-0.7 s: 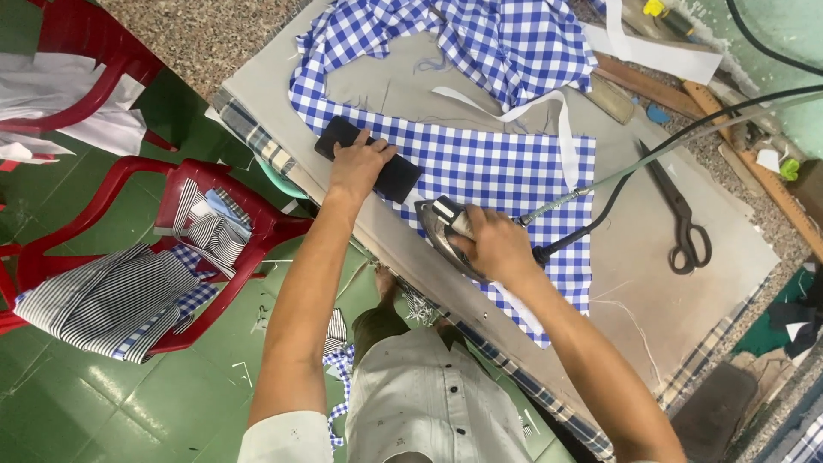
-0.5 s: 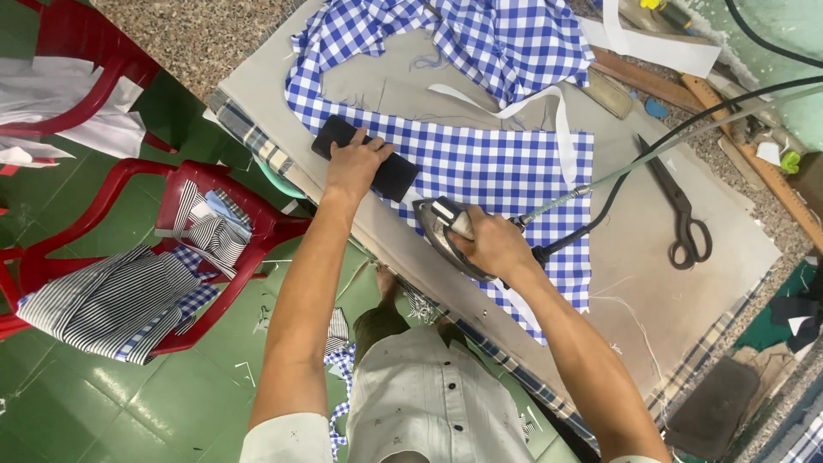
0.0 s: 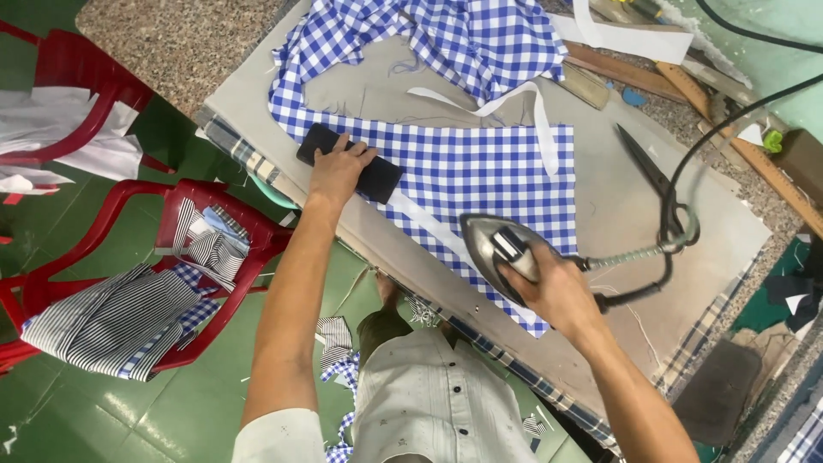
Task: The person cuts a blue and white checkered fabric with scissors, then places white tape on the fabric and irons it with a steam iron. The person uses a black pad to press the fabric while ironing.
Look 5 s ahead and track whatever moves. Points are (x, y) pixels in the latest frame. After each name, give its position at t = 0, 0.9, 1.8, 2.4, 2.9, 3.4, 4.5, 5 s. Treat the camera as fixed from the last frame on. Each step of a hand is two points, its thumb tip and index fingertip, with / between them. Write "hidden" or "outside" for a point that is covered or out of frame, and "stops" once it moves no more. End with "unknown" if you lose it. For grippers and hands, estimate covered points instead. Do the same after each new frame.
metal steam iron: (511, 260) (657, 345) (653, 376) (513, 346) (478, 371) (480, 415) (521, 449) outside
black rectangular pressing pad: (350, 163) (436, 224) (438, 216) (378, 164) (382, 161) (383, 161) (432, 223) (432, 220)
left hand: (345, 180)/(373, 152) (439, 255)/(461, 212) (447, 243)/(456, 202) (391, 185)/(378, 146) (393, 185)/(381, 145) (394, 184)/(381, 146) (441, 246)/(439, 206) (441, 243)/(439, 204)
right hand: (496, 274)/(519, 251) (670, 349)/(693, 343) (659, 393)/(665, 410) (505, 350)/(518, 371) (455, 390)/(467, 393) (466, 433)/(481, 427) (503, 456)/(523, 458) outside

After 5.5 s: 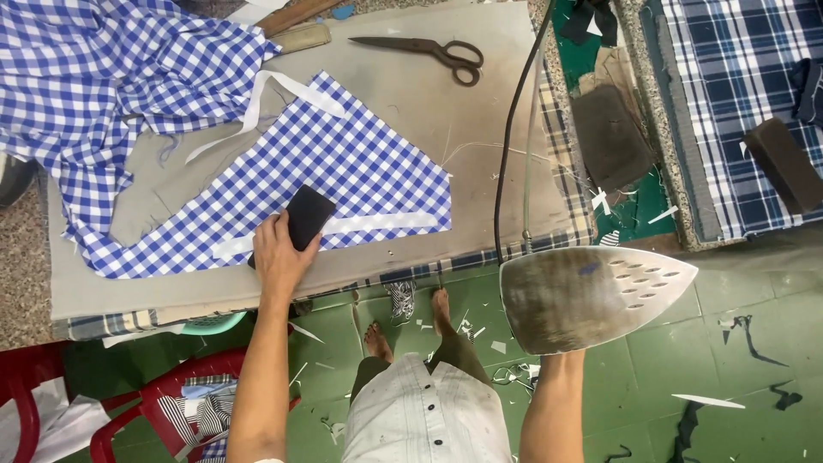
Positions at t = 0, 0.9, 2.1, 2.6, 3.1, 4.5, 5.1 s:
metal steam iron: (588, 297) (461, 254) (514, 309) (485, 268) (552, 317) (498, 191) (570, 155)
right hand: (615, 296)/(626, 296) (452, 269)/(470, 263) (511, 323)/(530, 317) (485, 283)/(501, 285) (557, 330)/(569, 308) (500, 184)/(506, 171) (567, 133)/(603, 131)

